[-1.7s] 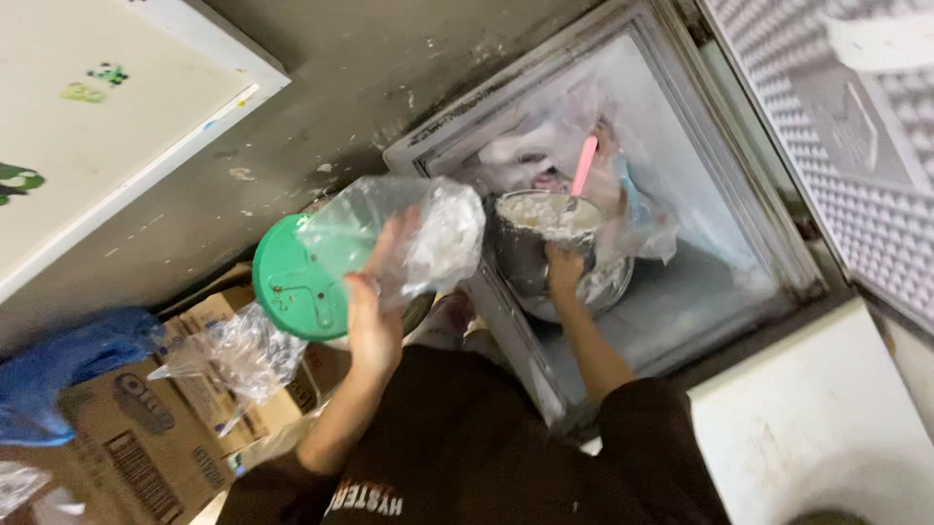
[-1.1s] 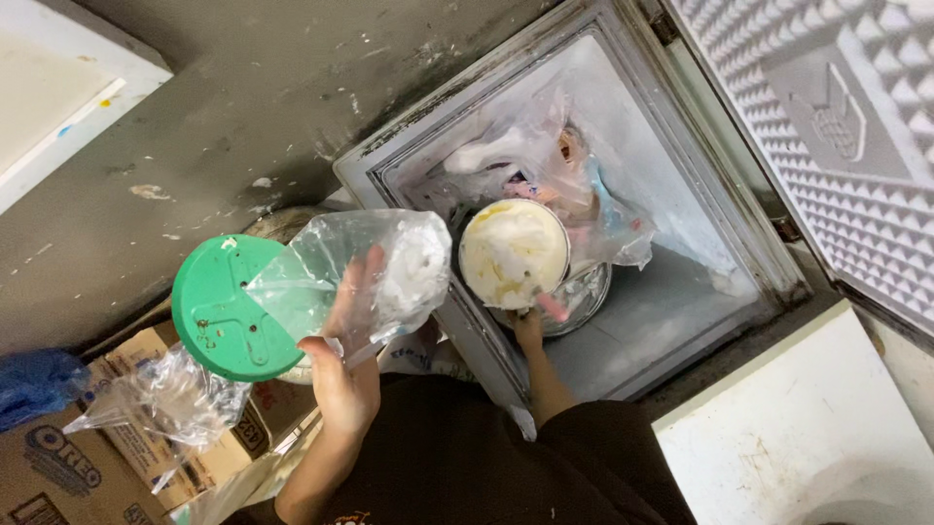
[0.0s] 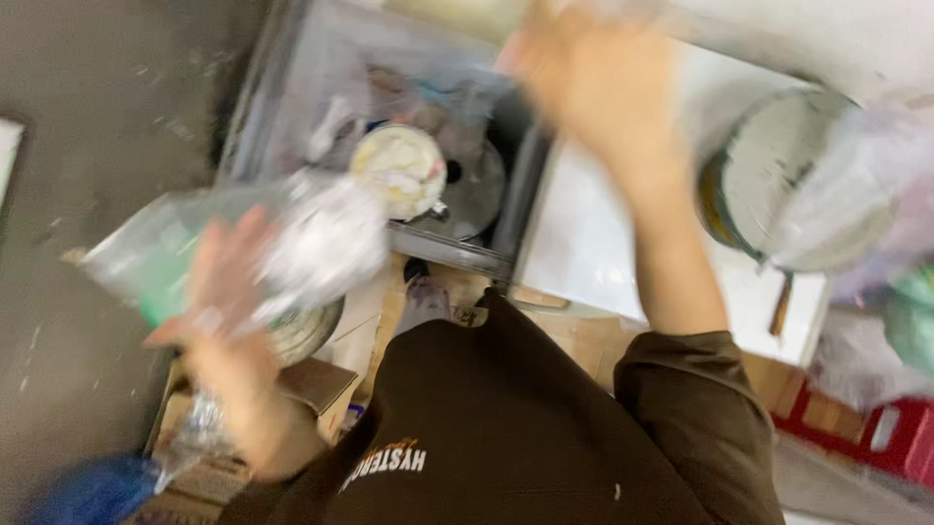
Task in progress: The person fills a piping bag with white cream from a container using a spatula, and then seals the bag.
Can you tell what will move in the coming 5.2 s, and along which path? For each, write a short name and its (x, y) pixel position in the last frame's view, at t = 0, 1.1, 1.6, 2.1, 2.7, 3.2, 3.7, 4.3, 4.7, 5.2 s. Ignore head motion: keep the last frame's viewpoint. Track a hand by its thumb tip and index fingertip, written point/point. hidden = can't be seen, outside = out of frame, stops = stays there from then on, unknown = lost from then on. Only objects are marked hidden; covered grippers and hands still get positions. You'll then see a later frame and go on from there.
clear piping bag with white cream: (270, 251) (644, 350) outside outside outside stops
left hand: (168, 323)/(215, 235) (565, 221)/(645, 249) (659, 367)/(673, 356) (696, 502)/(691, 484) outside outside outside outside outside (647, 467)/(657, 439)

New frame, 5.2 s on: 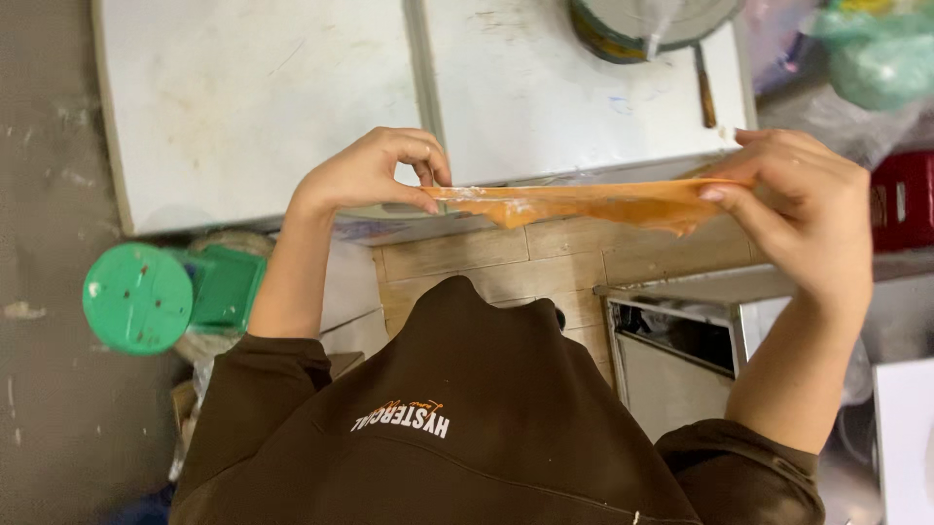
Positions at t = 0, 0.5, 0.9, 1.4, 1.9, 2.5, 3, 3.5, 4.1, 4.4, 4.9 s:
orange cloth: (576, 201) (466, 138) (462, 122) (466, 137) (452, 52) (473, 121) (455, 129) (538, 148) (629, 331) (674, 389) (799, 477)
left hand: (441, 219)/(446, 189) (380, 85)/(369, 87) (388, 116)/(381, 114) (395, 119)/(388, 96) (372, 96)/(363, 92) (427, 125)/(422, 106) (455, 113)/(445, 102) (519, 124)/(508, 107) (632, 290)/(678, 269) (658, 382)/(727, 382) (807, 501)/(889, 479)
right hand: (696, 188)/(711, 179) (587, 69)/(590, 73) (547, 102)/(550, 95) (533, 117)/(540, 91) (544, 77)/(548, 69) (523, 167)/(521, 163) (462, 153)/(456, 159) (585, 165)/(588, 174) (654, 313)/(647, 284) (711, 386)/(703, 352) (868, 510)/(859, 440)

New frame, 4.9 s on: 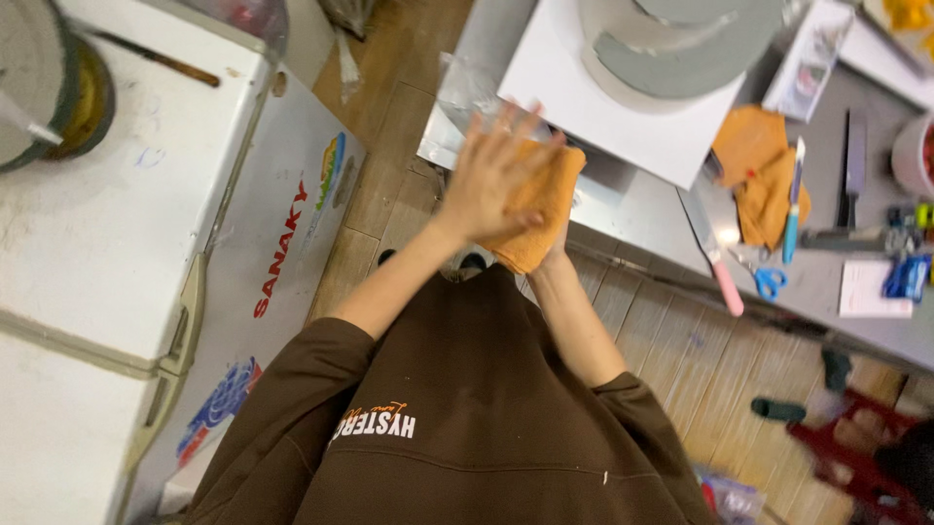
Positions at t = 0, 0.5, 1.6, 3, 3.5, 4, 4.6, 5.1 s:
orange cloth: (537, 204) (498, 211) (459, 163) (438, 159) (417, 168) (457, 212) (449, 146) (512, 223)
left hand: (550, 217)/(554, 137) (524, 254)/(512, 132) (449, 176)/(450, 142) (452, 159)/(464, 119) (415, 147)/(418, 144) (437, 269)/(448, 189) (409, 219)/(425, 147) (516, 294)/(523, 232)
right hand: (573, 172)/(522, 135) (497, 190)/(523, 142) (562, 168)/(468, 134) (521, 158)/(451, 93) (387, 297)/(421, 177) (471, 240)/(482, 119) (407, 247)/(417, 156) (530, 234)/(506, 215)

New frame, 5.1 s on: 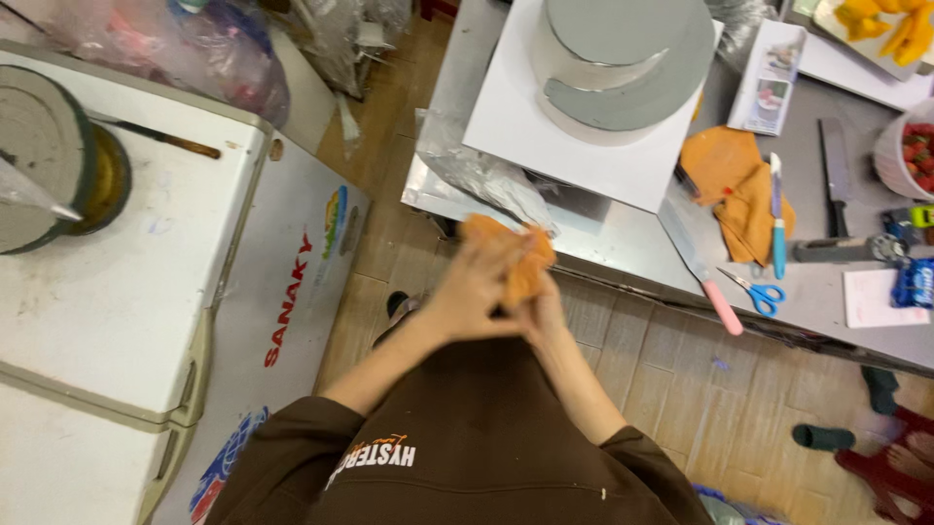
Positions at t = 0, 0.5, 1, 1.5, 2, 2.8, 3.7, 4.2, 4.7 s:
clear piping bag with white cream: (485, 175) (499, 177) (452, 170) (419, 231) (421, 240) (410, 264) (418, 242) (451, 154) (423, 205)
orange cloth: (514, 255) (650, 225) stops
left hand: (524, 323)/(525, 262) (477, 183)/(475, 172) (439, 187)/(435, 187) (417, 232)/(404, 217) (364, 222)/(362, 228) (377, 204)/(349, 223) (364, 209)/(347, 220) (361, 219)/(334, 181) (414, 199)/(396, 166)
right hand: (534, 263)/(510, 246) (582, 241)/(615, 223) (484, 214)/(500, 172) (467, 236)/(440, 204) (478, 232)/(446, 207) (469, 241)/(439, 232) (477, 227)/(452, 217) (474, 227)/(491, 191) (488, 204)/(490, 193)

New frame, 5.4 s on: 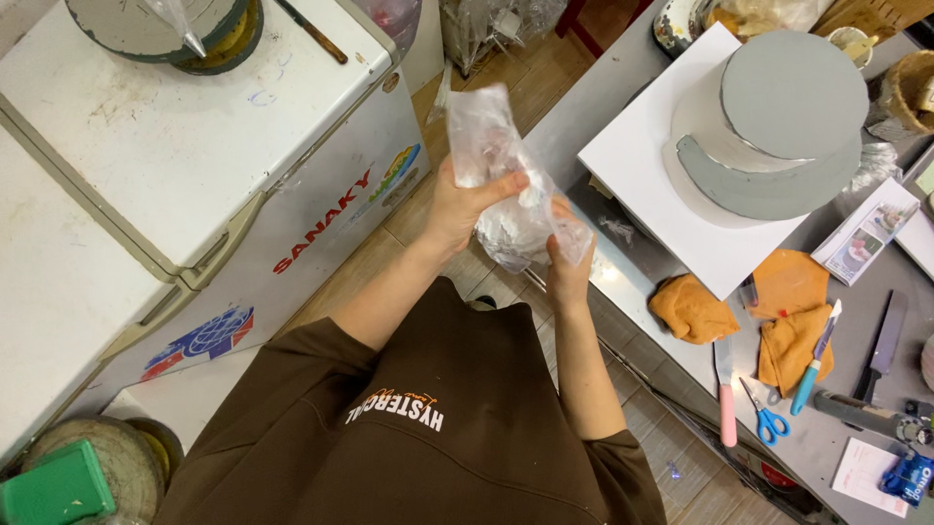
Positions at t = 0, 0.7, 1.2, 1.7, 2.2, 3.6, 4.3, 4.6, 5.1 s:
clear piping bag with white cream: (511, 197) (532, 205) (567, 267) (600, 260) (655, 340) (647, 306) (647, 321) (700, 337) (708, 330)
small beige wipe: hidden hidden hidden hidden hidden (589, 245) (591, 263) (554, 197) (555, 171)
left hand: (519, 184)/(509, 145) (538, 215)/(540, 152) (555, 284)/(572, 232) (567, 305)/(590, 230) (584, 229)/(585, 232) (582, 259)/(597, 240) (602, 269)/(607, 215) (567, 203)/(556, 148) (549, 161)/(550, 125)
right hand: (556, 231)/(549, 207) (550, 225)/(540, 215) (516, 238)/(521, 228) (705, 242)/(648, 266) (785, 381)/(726, 381) (744, 338)/(698, 336) (758, 366)/(707, 358) (806, 393)/(754, 378) (795, 376)/(749, 366)

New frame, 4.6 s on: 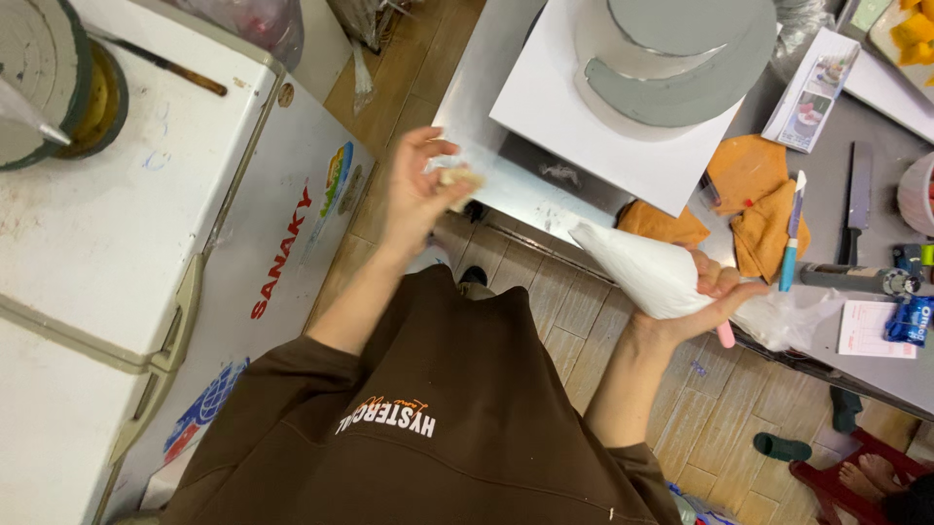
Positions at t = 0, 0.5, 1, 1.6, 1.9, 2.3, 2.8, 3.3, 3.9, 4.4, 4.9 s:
clear piping bag with white cream: (652, 273) (661, 261) (618, 270) (643, 289) (677, 309) (692, 317) (716, 337) (722, 398) (698, 339) (675, 314) (708, 336)
orange cloth: (663, 226) (663, 226) (663, 226) (663, 226) (663, 226) (663, 226) (663, 226) (648, 257) (687, 266) stops
small beige wipe: (458, 182) (472, 146) hidden hidden hidden hidden hidden hidden hidden hidden hidden
left hand: (472, 184)/(442, 131) (463, 138)/(452, 100) (543, 199)/(547, 166) (601, 292)/(585, 259) (628, 277)/(596, 270) (646, 328)/(614, 274) (636, 280)/(640, 301) (613, 260)/(625, 232) (627, 316)/(636, 292) (645, 298)/(630, 292) (652, 313)/(638, 311)
right hand: (768, 298)/(714, 299) (757, 281)/(706, 288) (712, 277)/(656, 275) (730, 304)/(677, 314) (775, 333)/(729, 328) (816, 336)/(757, 349) (910, 438)/(811, 404) (882, 489)/(805, 461) (812, 352)/(772, 366) (743, 293)/(713, 316) (848, 381)/(781, 377)

